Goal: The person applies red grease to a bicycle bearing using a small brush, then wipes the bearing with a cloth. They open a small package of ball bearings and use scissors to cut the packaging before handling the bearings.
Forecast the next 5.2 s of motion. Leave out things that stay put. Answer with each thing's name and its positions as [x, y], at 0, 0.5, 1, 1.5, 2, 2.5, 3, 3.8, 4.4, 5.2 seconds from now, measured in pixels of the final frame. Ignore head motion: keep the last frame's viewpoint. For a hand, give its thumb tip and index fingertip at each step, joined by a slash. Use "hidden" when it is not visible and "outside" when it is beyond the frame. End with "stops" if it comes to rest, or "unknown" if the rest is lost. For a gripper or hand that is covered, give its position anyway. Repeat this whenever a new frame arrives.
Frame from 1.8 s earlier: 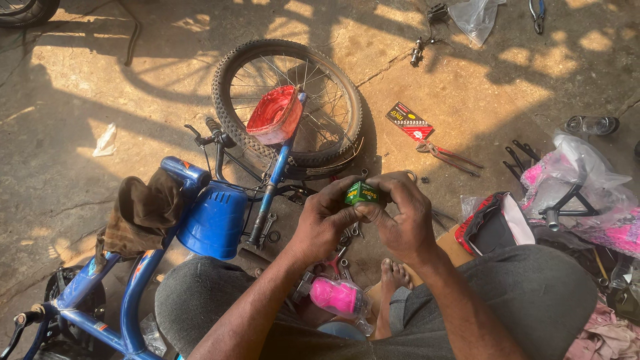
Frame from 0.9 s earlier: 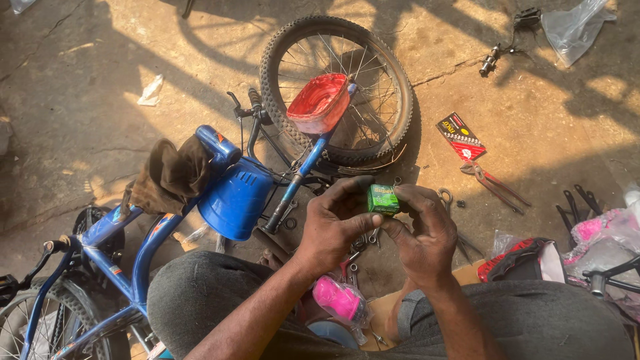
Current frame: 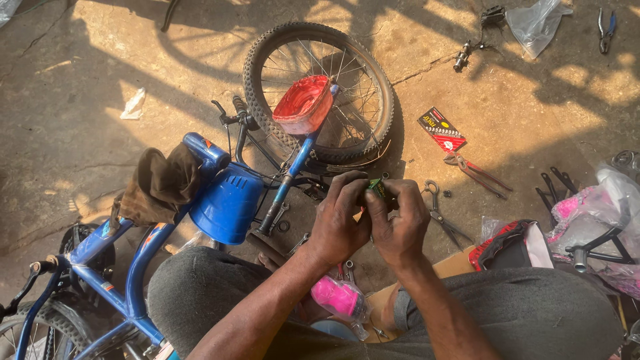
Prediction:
small green cardboard box: [375, 189] [366, 198] [374, 198] [366, 201] [370, 198] [361, 186] [360, 182] [368, 182] [363, 177] [356, 201]
left hand: [372, 204]/[366, 179] [373, 207]/[362, 190] [379, 212]/[364, 185] [371, 212]/[365, 180] [377, 216]/[374, 181] [370, 199]/[365, 173] [365, 194]/[361, 165] [370, 187]/[373, 171] [362, 181]/[364, 164] [361, 210]/[357, 193]
right hand: [370, 192]/[382, 186] [377, 185]/[376, 191] [405, 185]/[379, 189] [374, 192]/[373, 190] [398, 180]/[385, 193] [383, 202]/[377, 185] [377, 206]/[369, 193] [381, 202]/[384, 190] [382, 195]/[382, 179] [370, 186]/[363, 182]

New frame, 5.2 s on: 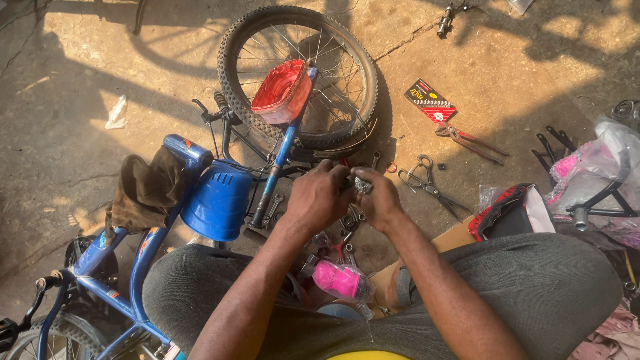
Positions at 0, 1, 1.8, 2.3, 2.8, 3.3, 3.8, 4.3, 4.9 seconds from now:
small green cardboard box: [346, 184] [357, 211] stops
clear plastic packet of ball bearings: [363, 185] [364, 169] [359, 169] [341, 166] [342, 172] [338, 168] [342, 169] [349, 174] [351, 167]
left hand: [352, 193]/[347, 176] [357, 167]/[355, 160] [358, 168]/[357, 162] [339, 160]/[341, 161] [337, 161]/[340, 160] [326, 152]/[333, 159] [335, 157]/[337, 161] [345, 160]/[346, 163] [349, 164]/[351, 163]
right hand: [361, 168]/[354, 165] [367, 174]/[364, 166] [369, 168]/[365, 162] [348, 180]/[351, 162] [348, 177]/[348, 170] [351, 169]/[355, 168] [354, 171]/[358, 165] [359, 175]/[358, 170] [360, 171]/[360, 166]

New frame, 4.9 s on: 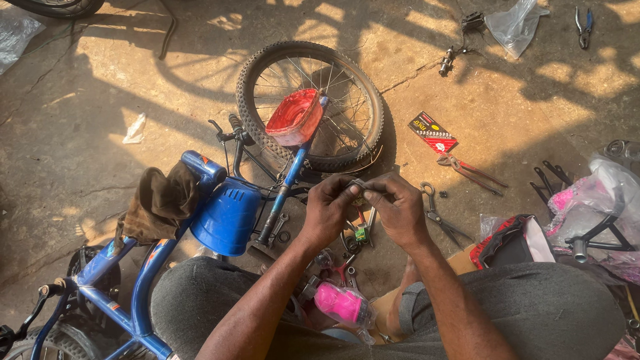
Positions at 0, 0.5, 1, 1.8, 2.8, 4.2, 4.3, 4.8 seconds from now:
clear plastic packet of ball bearings: [358, 190] [359, 192] [361, 194] [372, 188] [352, 186] [334, 174] [322, 172] [296, 156]
metal scissors: [433, 215] [433, 215] [433, 215] [433, 215] [428, 215] [335, 199] [328, 209] [308, 196]
left hand: [356, 186]/[357, 186] [359, 187]/[357, 186] [360, 188]/[354, 171] [372, 213]/[370, 177] [357, 189]/[353, 181] [325, 171]/[330, 169] [315, 169]/[324, 170] [288, 154]/[291, 153]
right hand: [366, 194]/[366, 189] [373, 188]/[366, 185] [375, 188]/[370, 186] [386, 179]/[378, 175] [431, 220]/[437, 209] [336, 234]/[333, 215] [325, 234]/[329, 219] [320, 261]/[317, 220]

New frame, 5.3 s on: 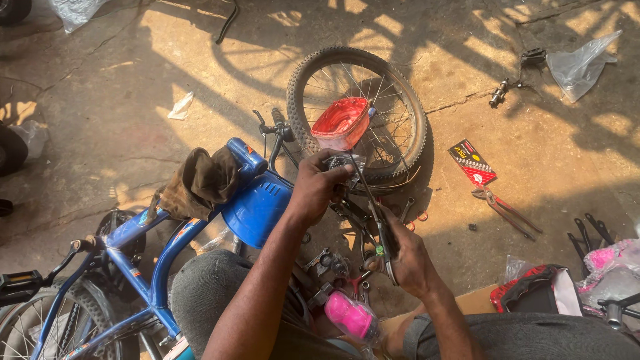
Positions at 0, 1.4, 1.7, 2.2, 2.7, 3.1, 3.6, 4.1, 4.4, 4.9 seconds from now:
clear plastic packet of ball bearings: [345, 168] [372, 202] [367, 190] [374, 195] [388, 210] [390, 207] [382, 207] [385, 206] [392, 208] [401, 209]
metal scissors: [375, 210] [415, 203] [468, 226] [449, 252] [452, 259] stops
left hand: [352, 166]/[350, 159] [381, 201]/[379, 197] [366, 163]/[372, 180] [366, 159]/[377, 184] [392, 192]/[391, 186] [384, 208]/[386, 192] [381, 209]/[382, 192] [381, 202]/[377, 194] [392, 206]/[391, 193] [398, 207]/[396, 195]
right hand: [363, 258]/[378, 203] [391, 228]/[414, 200] [445, 222]/[461, 223] [433, 241]/[435, 238] [397, 202]/[391, 198] [403, 202]/[392, 199] [391, 201]/[388, 196] [392, 197]/[387, 196] [394, 203]/[392, 196] [402, 205]/[401, 201]

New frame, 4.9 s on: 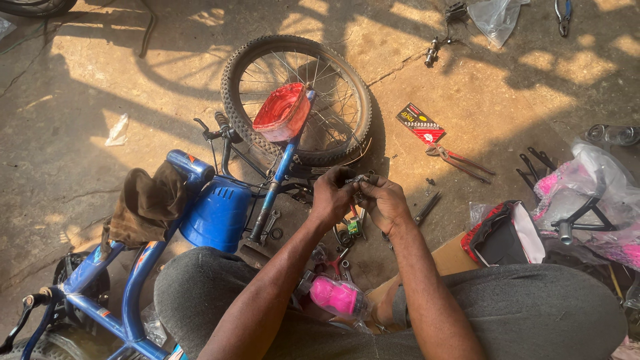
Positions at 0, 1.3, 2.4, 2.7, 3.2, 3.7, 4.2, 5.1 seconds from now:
clear plastic packet of ball bearings: [362, 183] [358, 183] [357, 183] [358, 191] [351, 175] [350, 179] [353, 168] [349, 171]
left hand: [358, 181]/[354, 171] [357, 176]/[354, 170] [357, 178]/[354, 173] [355, 176]/[351, 174] [352, 183]/[345, 169] [349, 183]/[348, 168] [355, 170]/[351, 158] [347, 172]/[344, 166]
right hand: [361, 179]/[360, 175] [359, 174]/[352, 175] [359, 179]/[356, 171] [361, 170]/[354, 172] [357, 175]/[352, 173] [358, 177]/[357, 170] [369, 165]/[354, 164] [361, 165]/[351, 166]

